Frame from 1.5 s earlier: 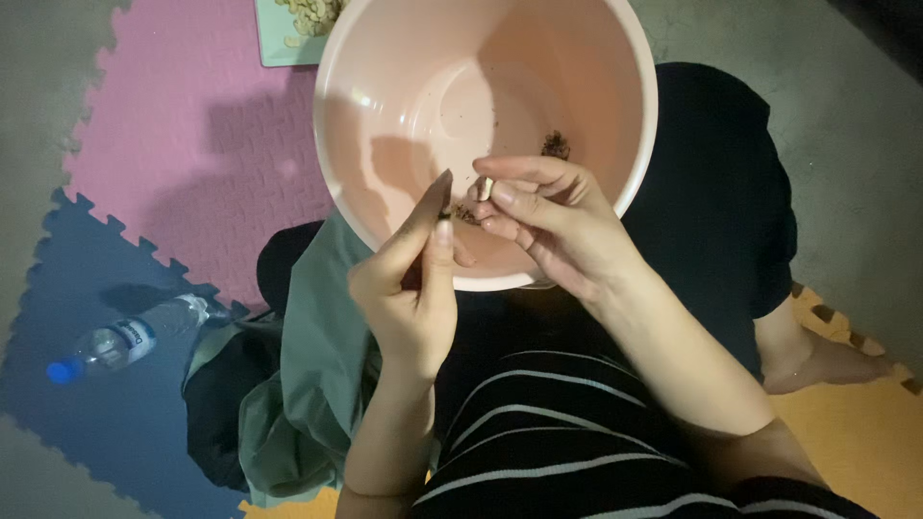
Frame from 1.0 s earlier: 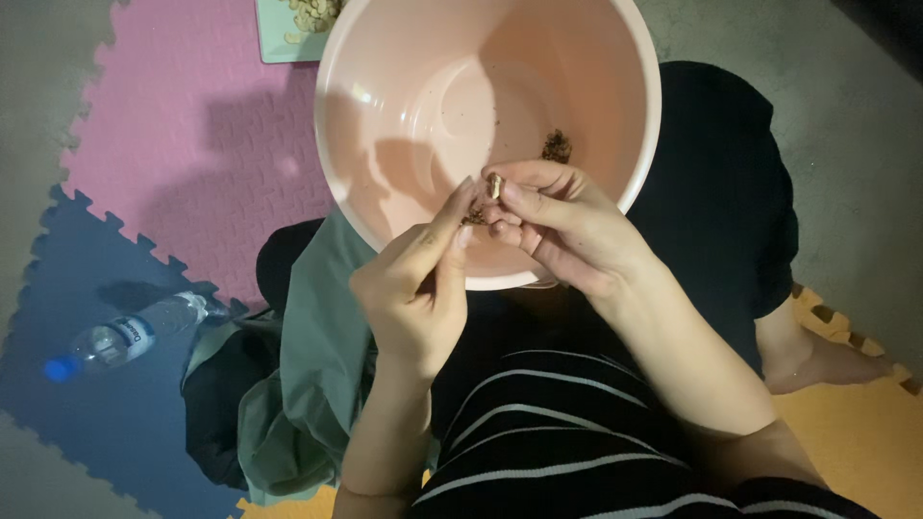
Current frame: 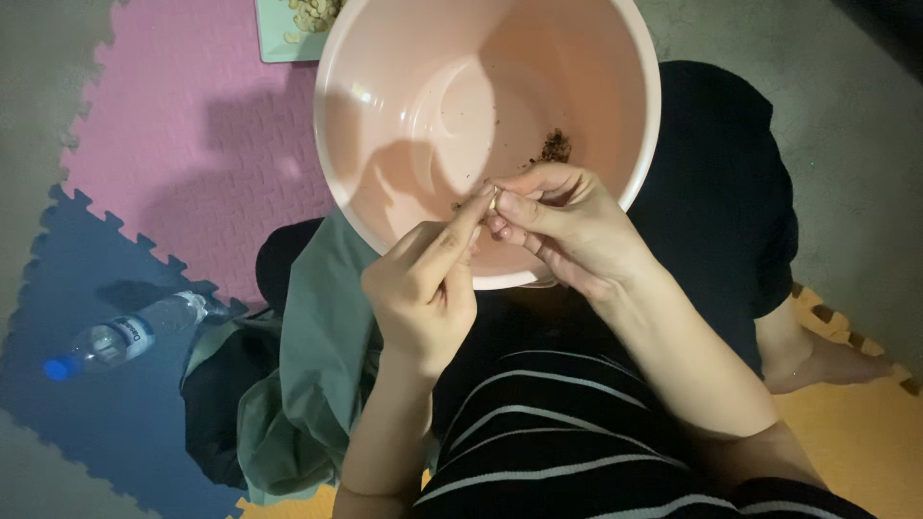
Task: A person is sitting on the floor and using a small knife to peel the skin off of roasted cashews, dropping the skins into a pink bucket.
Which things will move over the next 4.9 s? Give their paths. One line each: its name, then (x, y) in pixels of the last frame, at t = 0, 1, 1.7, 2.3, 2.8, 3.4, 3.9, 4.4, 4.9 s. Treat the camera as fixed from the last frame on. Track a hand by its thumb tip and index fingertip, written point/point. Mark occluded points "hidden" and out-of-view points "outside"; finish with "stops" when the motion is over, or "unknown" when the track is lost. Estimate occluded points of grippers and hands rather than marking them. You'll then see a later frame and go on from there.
small black-handled knife: (486, 219) (489, 220) (456, 209) (450, 209) (420, 189) (482, 206) (489, 218) stops
cashew nut: (495, 199) (500, 200) (493, 186) (490, 180) (492, 163) (493, 193) (503, 203) stops
left hand: (462, 223)/(488, 197) (462, 231)/(489, 200) (447, 218)/(457, 178) (449, 212)/(454, 179) (456, 175)/(439, 191) (465, 212)/(483, 172) (469, 227)/(491, 192) stops
right hand: (502, 200)/(499, 190) (503, 200)/(500, 186) (498, 192)/(491, 172) (498, 186)/(486, 168) (500, 168)/(490, 150) (503, 198)/(492, 177) (506, 207)/(495, 194) (507, 211)/(502, 199) (506, 211)/(505, 200)

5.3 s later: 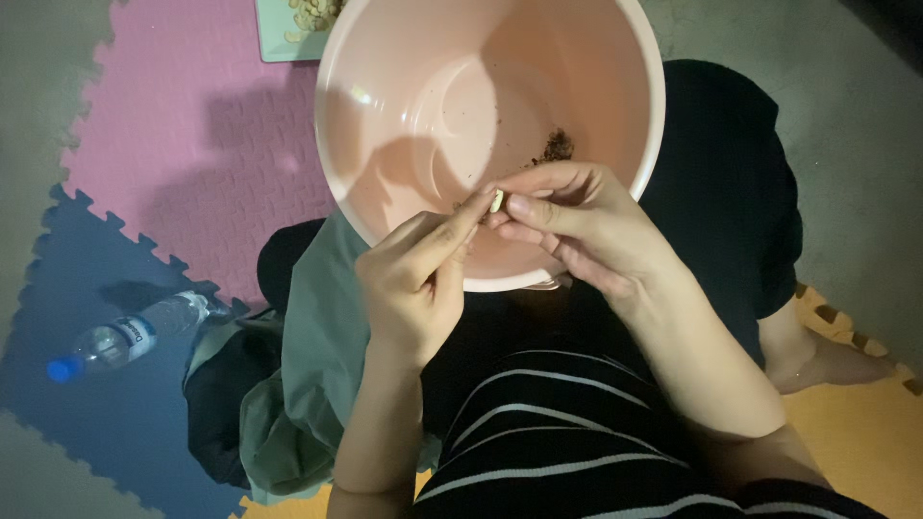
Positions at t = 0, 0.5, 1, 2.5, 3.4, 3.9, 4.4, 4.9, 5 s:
right hand: (511, 206)/(500, 190) (506, 218)/(508, 196) (506, 212)/(507, 194) (491, 217)/(501, 191) (488, 211)/(498, 189) stops

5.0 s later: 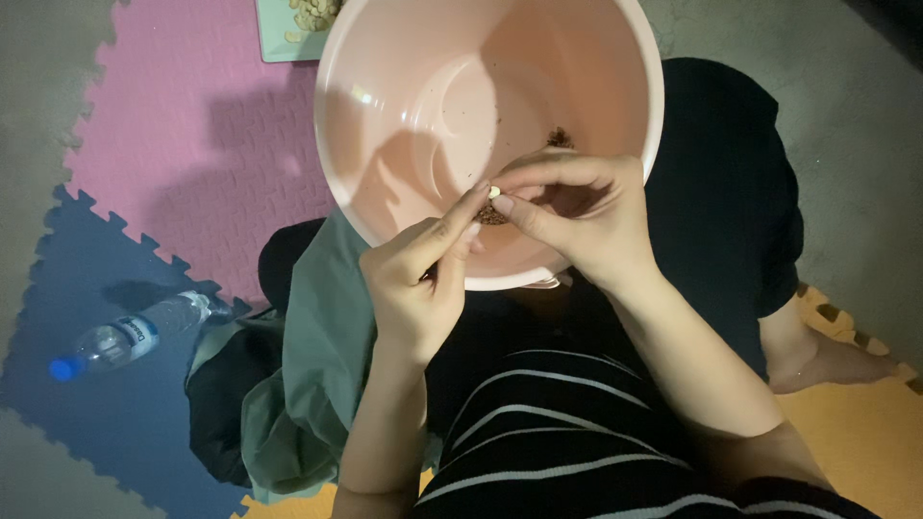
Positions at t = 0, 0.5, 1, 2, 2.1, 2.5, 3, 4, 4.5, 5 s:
small black-handled knife: (479, 216) (483, 216) (458, 213) (492, 227) stops
cashew nut: (493, 192) (496, 191) (499, 187) (505, 207) (507, 208) (507, 210) (505, 211) stops
left hand: (470, 221)/(485, 191) (460, 218)/(487, 192) (451, 217)/(460, 183) (474, 238)/(496, 202) (474, 234)/(498, 200) (470, 228)/(501, 198) (472, 235)/(497, 206) (463, 234)/(493, 205) (469, 227)/(500, 198) (475, 231)/(494, 195)
right hand: (487, 204)/(490, 184) (491, 204)/(495, 186) (507, 197)/(491, 169) (515, 211)/(500, 200) (516, 212)/(500, 205) (517, 213)/(502, 203) (517, 216)/(502, 203) (512, 212)/(507, 200) stops

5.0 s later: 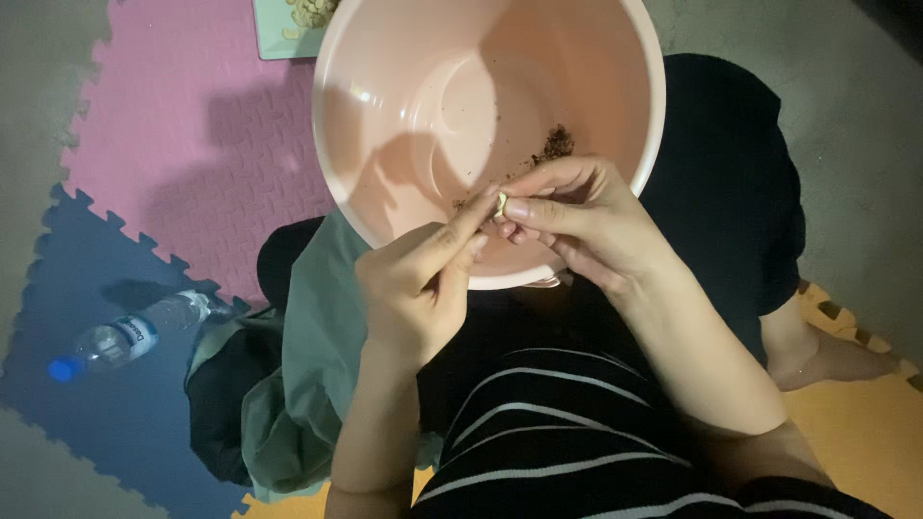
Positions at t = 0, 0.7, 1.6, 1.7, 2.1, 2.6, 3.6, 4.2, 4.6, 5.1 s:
small black-handled knife: (487, 223) (490, 220) (464, 215) (475, 217) (498, 215) (501, 216) (502, 216) (494, 216) (491, 219) (487, 225)
cashew nut: (500, 205) (500, 201) (502, 188) (505, 187) (508, 192) (510, 192) (509, 195) (504, 201) (505, 208) (504, 216)
left hand: (475, 230)/(494, 194) (468, 222)/(495, 195) (462, 218)/(465, 178) (461, 224)/(474, 185) (475, 230)/(499, 192) (467, 230)/(500, 194) (467, 233)/(504, 195) (464, 233)/(490, 196) (463, 229)/(493, 196) (455, 227)/(495, 198)
right hand: (510, 211)/(505, 194) (510, 204)/(504, 191) (516, 201)/(506, 170) (516, 200)/(503, 168) (512, 209)/(510, 173) (515, 209)/(514, 177) (521, 209)/(516, 180) (518, 212)/(511, 185) (519, 216)/(506, 193) (522, 224)/(509, 202)

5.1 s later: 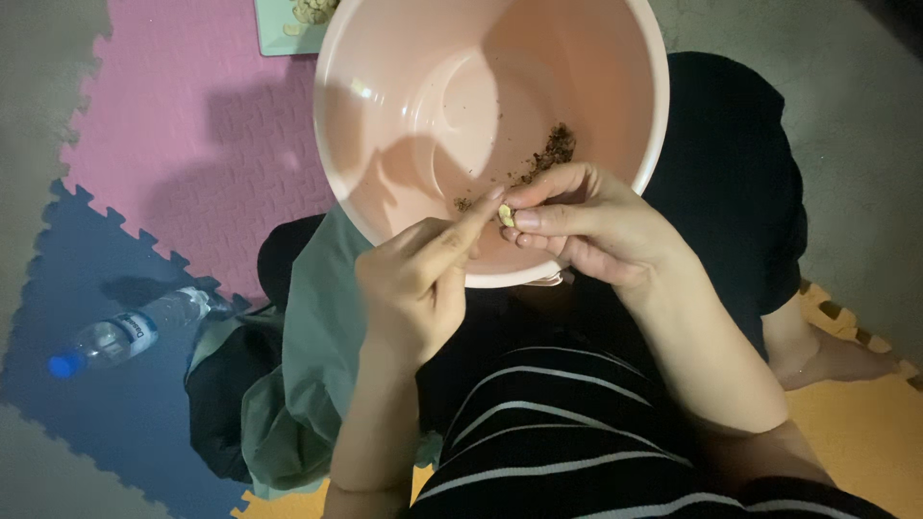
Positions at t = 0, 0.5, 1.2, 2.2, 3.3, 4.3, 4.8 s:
small black-handled knife: (489, 223) (490, 225) (510, 226) (492, 218) (490, 222) (475, 225) (499, 213)

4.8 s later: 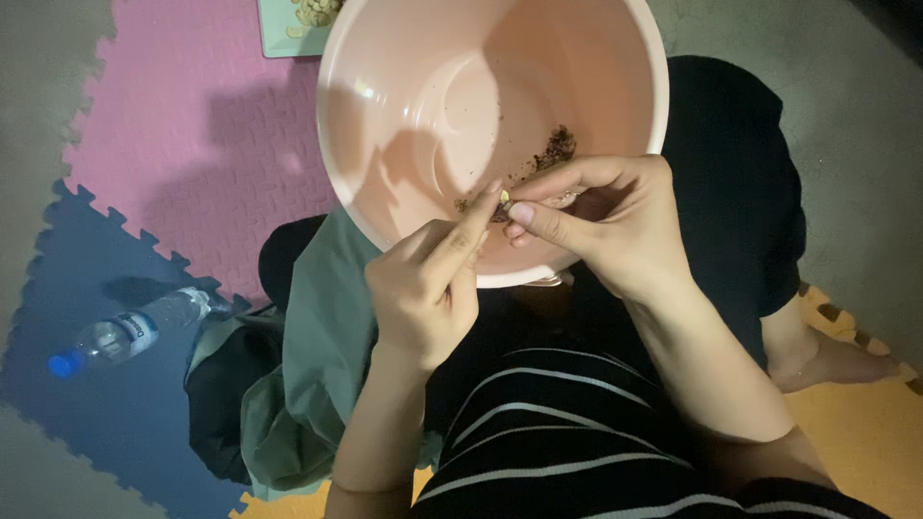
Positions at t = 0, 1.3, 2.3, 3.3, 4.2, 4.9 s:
small black-handled knife: (499, 213) (474, 219) (499, 215) (492, 218) (214, 14) (279, 113)
cashew nut: (505, 200) (512, 199) (509, 203) (501, 207) outside outside
left hand: (469, 223)/(492, 193) (471, 227)/(475, 187) (455, 226)/(500, 187) (455, 238)/(499, 182) (234, 4)/outside (322, 109)/(339, 102)
right hand: (509, 219)/(512, 200) (526, 207)/(515, 195) (514, 224)/(522, 206) (514, 215)/(514, 203) outside outside

